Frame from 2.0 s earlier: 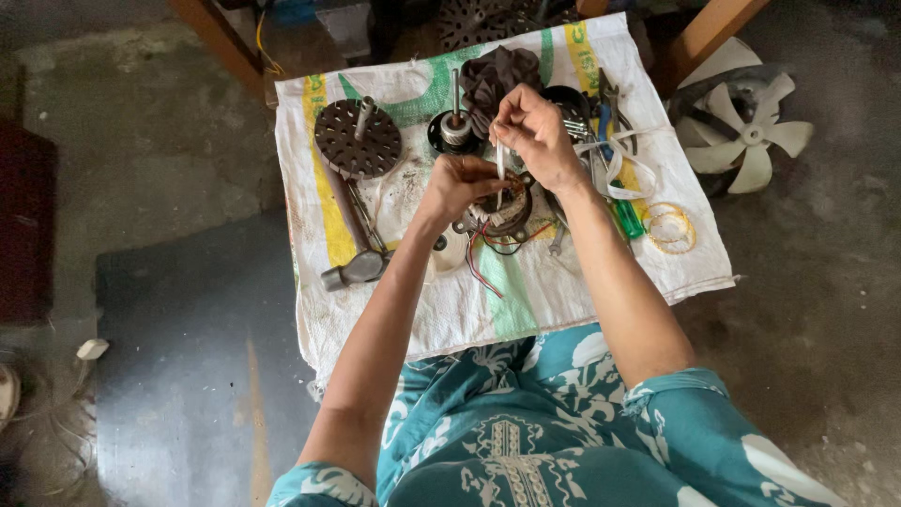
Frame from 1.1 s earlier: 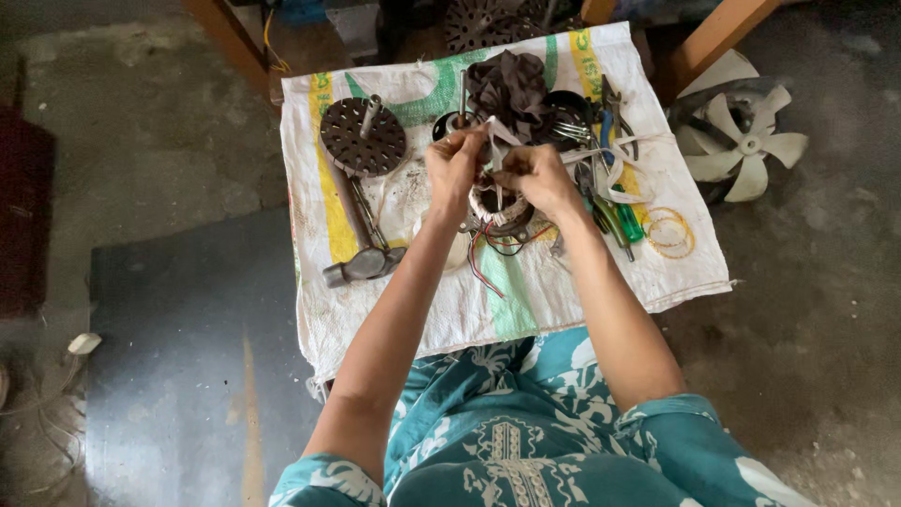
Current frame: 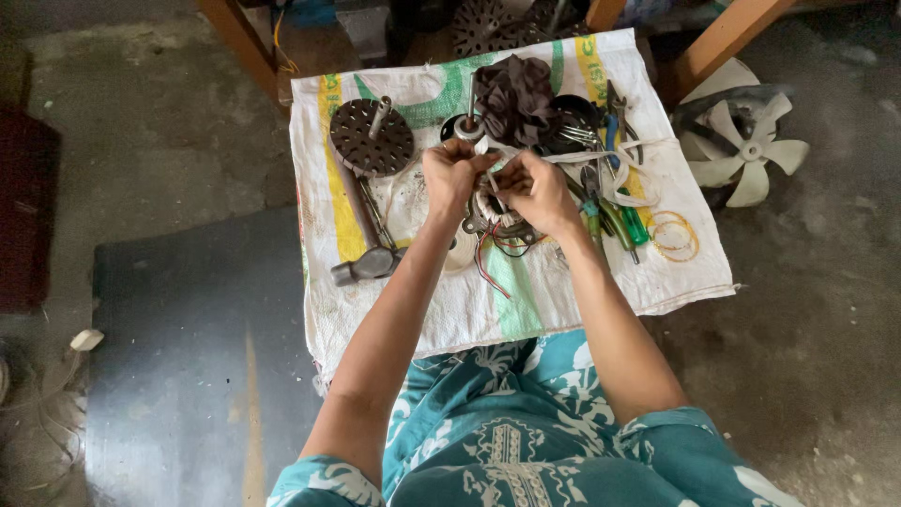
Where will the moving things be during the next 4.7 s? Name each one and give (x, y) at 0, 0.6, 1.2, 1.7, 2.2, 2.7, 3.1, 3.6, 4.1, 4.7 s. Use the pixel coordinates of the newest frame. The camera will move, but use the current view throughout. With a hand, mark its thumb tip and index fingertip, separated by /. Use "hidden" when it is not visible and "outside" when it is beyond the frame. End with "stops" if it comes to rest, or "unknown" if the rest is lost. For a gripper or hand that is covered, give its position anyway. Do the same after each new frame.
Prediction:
motor stator with copper windings and lead wires: (503, 210) (510, 206) (510, 194) (500, 190) stops
white cloth tape strip: (496, 158) (516, 144) (523, 148) (516, 150) stops
left hand: (490, 156)/(476, 160) (504, 179)/(502, 163) (482, 163)/(498, 163) (493, 150)/(470, 110) (452, 149)/(469, 113) (447, 159)/(467, 113) (454, 158)/(458, 129) (423, 134)/(448, 105) (388, 159)/(436, 131) (436, 145)/(460, 133)
right hand: (500, 195)/(505, 178) (516, 163)/(513, 164) (531, 159)/(526, 165) (523, 157)/(519, 161) (520, 163)/(521, 166) stops

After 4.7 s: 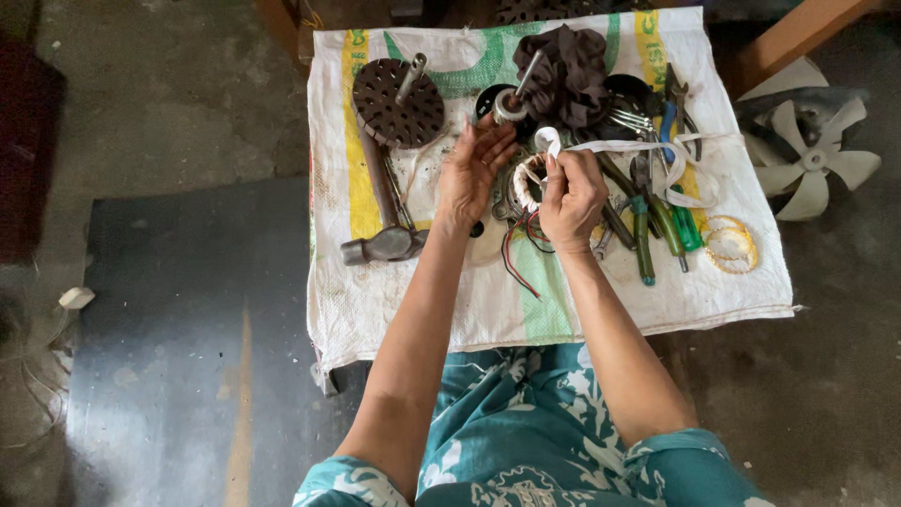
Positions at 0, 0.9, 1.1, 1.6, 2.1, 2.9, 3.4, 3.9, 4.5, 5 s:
white cloth tape strip: (550, 142) (548, 138) (549, 138) (549, 138) (571, 135) (611, 147) (611, 144) (613, 148) (635, 152) (598, 152)
left hand: (465, 129)/(491, 119) (478, 81)/(488, 66) (477, 84)/(470, 89) (484, 97)/(484, 93) (420, 66)/(496, 24) (574, 44)/(629, 39) (571, 52)/(620, 52) (629, 75)/(647, 73) (631, 153)/(599, 187) (601, 362)/(596, 356)

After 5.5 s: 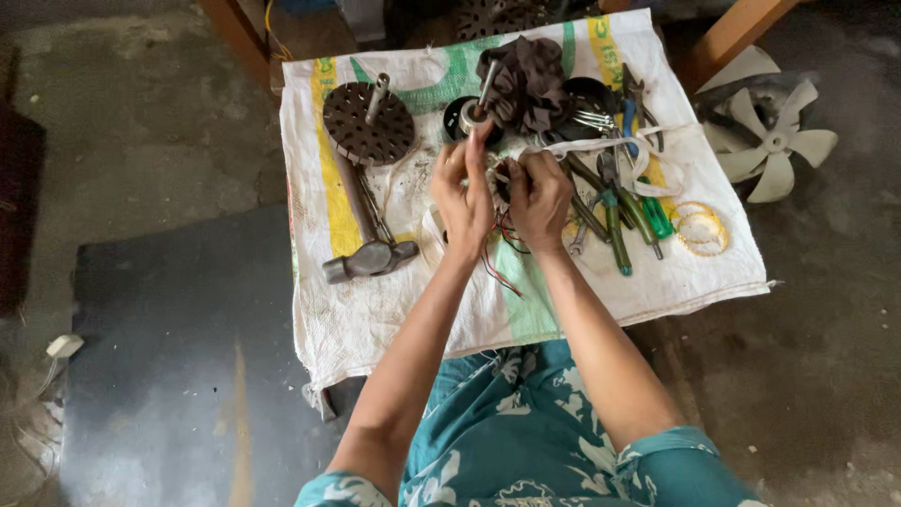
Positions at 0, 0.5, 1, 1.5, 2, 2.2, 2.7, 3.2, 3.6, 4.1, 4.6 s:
motor stator with copper windings and lead wires: (501, 187) (519, 197) (521, 199) (515, 203) (514, 202) (513, 205) (513, 202) (514, 203) (514, 205) (509, 194) (510, 192)
white cloth tape strip: (566, 146) (516, 140) (512, 138) (518, 146) (518, 141) (520, 144) (522, 146) (519, 147) (520, 149) (531, 160) (544, 157)
left hand: (475, 138)/(485, 121) (506, 197)/(505, 173) (529, 174)/(514, 169) (521, 150)/(516, 153) (521, 143)/(517, 147) (524, 144)/(519, 149) (525, 143)/(519, 153) (525, 141)/(519, 152) (527, 146)/(522, 153) (516, 224)/(515, 167) (523, 222)/(501, 175)
right hand: (516, 162)/(519, 165) (515, 142)/(513, 136) (511, 137)/(510, 135) (525, 176)/(519, 153) (517, 179)/(516, 167) (507, 193)/(507, 180) (510, 190)/(518, 189) (514, 195)/(503, 186) (506, 192)/(516, 185) (515, 178)/(515, 167) (515, 175)/(518, 172)

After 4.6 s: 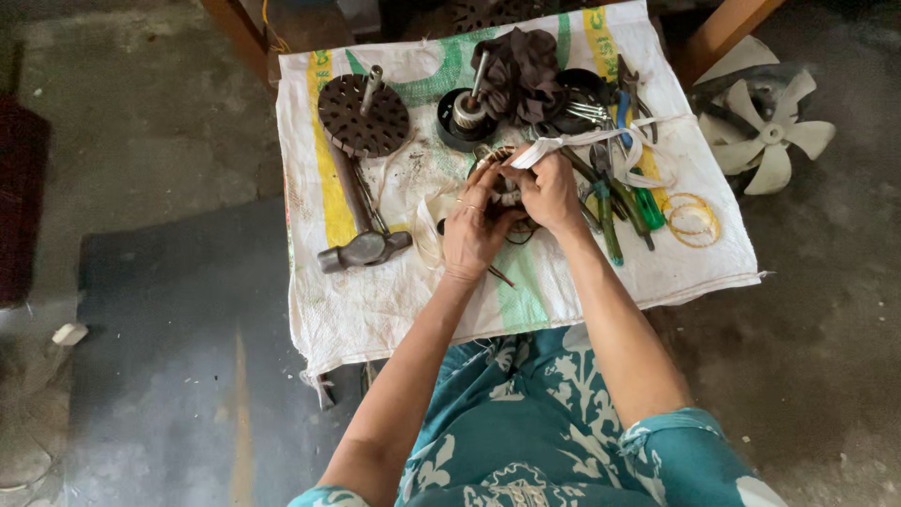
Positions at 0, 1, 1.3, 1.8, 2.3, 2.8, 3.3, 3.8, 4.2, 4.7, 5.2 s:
white cloth tape strip: (536, 152) (537, 142) (536, 138) (535, 145) (539, 151) (535, 157) (530, 150) (529, 135) (523, 136) (513, 140) (526, 133)
left hand: (515, 216)/(493, 169) (517, 210)/(502, 193) (521, 209)/(501, 192) (518, 197)/(504, 182) (515, 193)/(506, 179) (520, 194)/(505, 183) (519, 164)/(514, 163) (529, 142)/(521, 141) (528, 136)/(518, 138) (522, 133)/(508, 134) (537, 137)/(519, 136)
right hand: (508, 169)/(511, 167) (510, 157)/(521, 165) (512, 161)/(519, 170) (509, 171)/(509, 167) (516, 173)/(513, 171) (527, 178)/(517, 166) (515, 194)/(513, 175) (515, 182)/(518, 175) (514, 186)/(516, 160) (508, 187)/(519, 169) (505, 184)/(508, 163)

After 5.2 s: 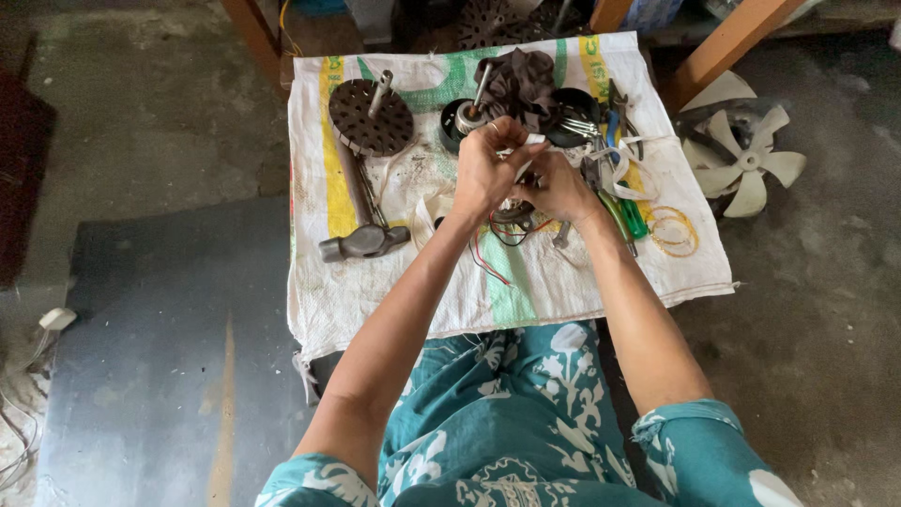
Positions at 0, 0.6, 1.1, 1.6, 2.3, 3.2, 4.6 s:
motor stator with copper windings and lead wires: (512, 206) (508, 194) (508, 193) (506, 192) (502, 190) (507, 186) (506, 183)
white cloth tape strip: (532, 144) (537, 156) (538, 154) (540, 155) (549, 202) (519, 218) (596, 130)
left hand: (542, 146)/(526, 144) (504, 216)/(503, 190) (508, 213)/(507, 199) (517, 216)/(505, 200) (509, 206)/(513, 193) stops
right hand: (509, 192)/(513, 173) (507, 172)/(511, 168) (506, 167)/(513, 176) (511, 172)/(514, 181) (522, 228)/(525, 219) (519, 232)/(520, 219) (642, 90)/(639, 92)

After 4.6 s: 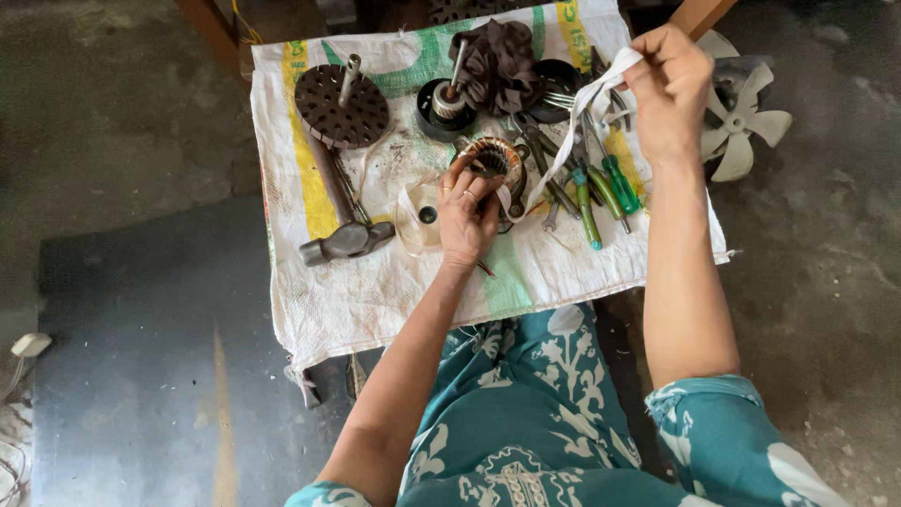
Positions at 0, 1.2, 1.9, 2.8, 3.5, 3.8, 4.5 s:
motor stator with copper windings and lead wires: (490, 169) (490, 167) (491, 170) (495, 175) (507, 175) stops
white cloth tape strip: (581, 106) (570, 246) (552, 253) (517, 222) stops
right hand: (629, 58)/(626, 61) (639, 163)/(657, 161) (563, 259)/(563, 255) (547, 221)/(553, 211) (543, 224)/(540, 214) (545, 233)/(539, 221) (540, 231)/(533, 224)

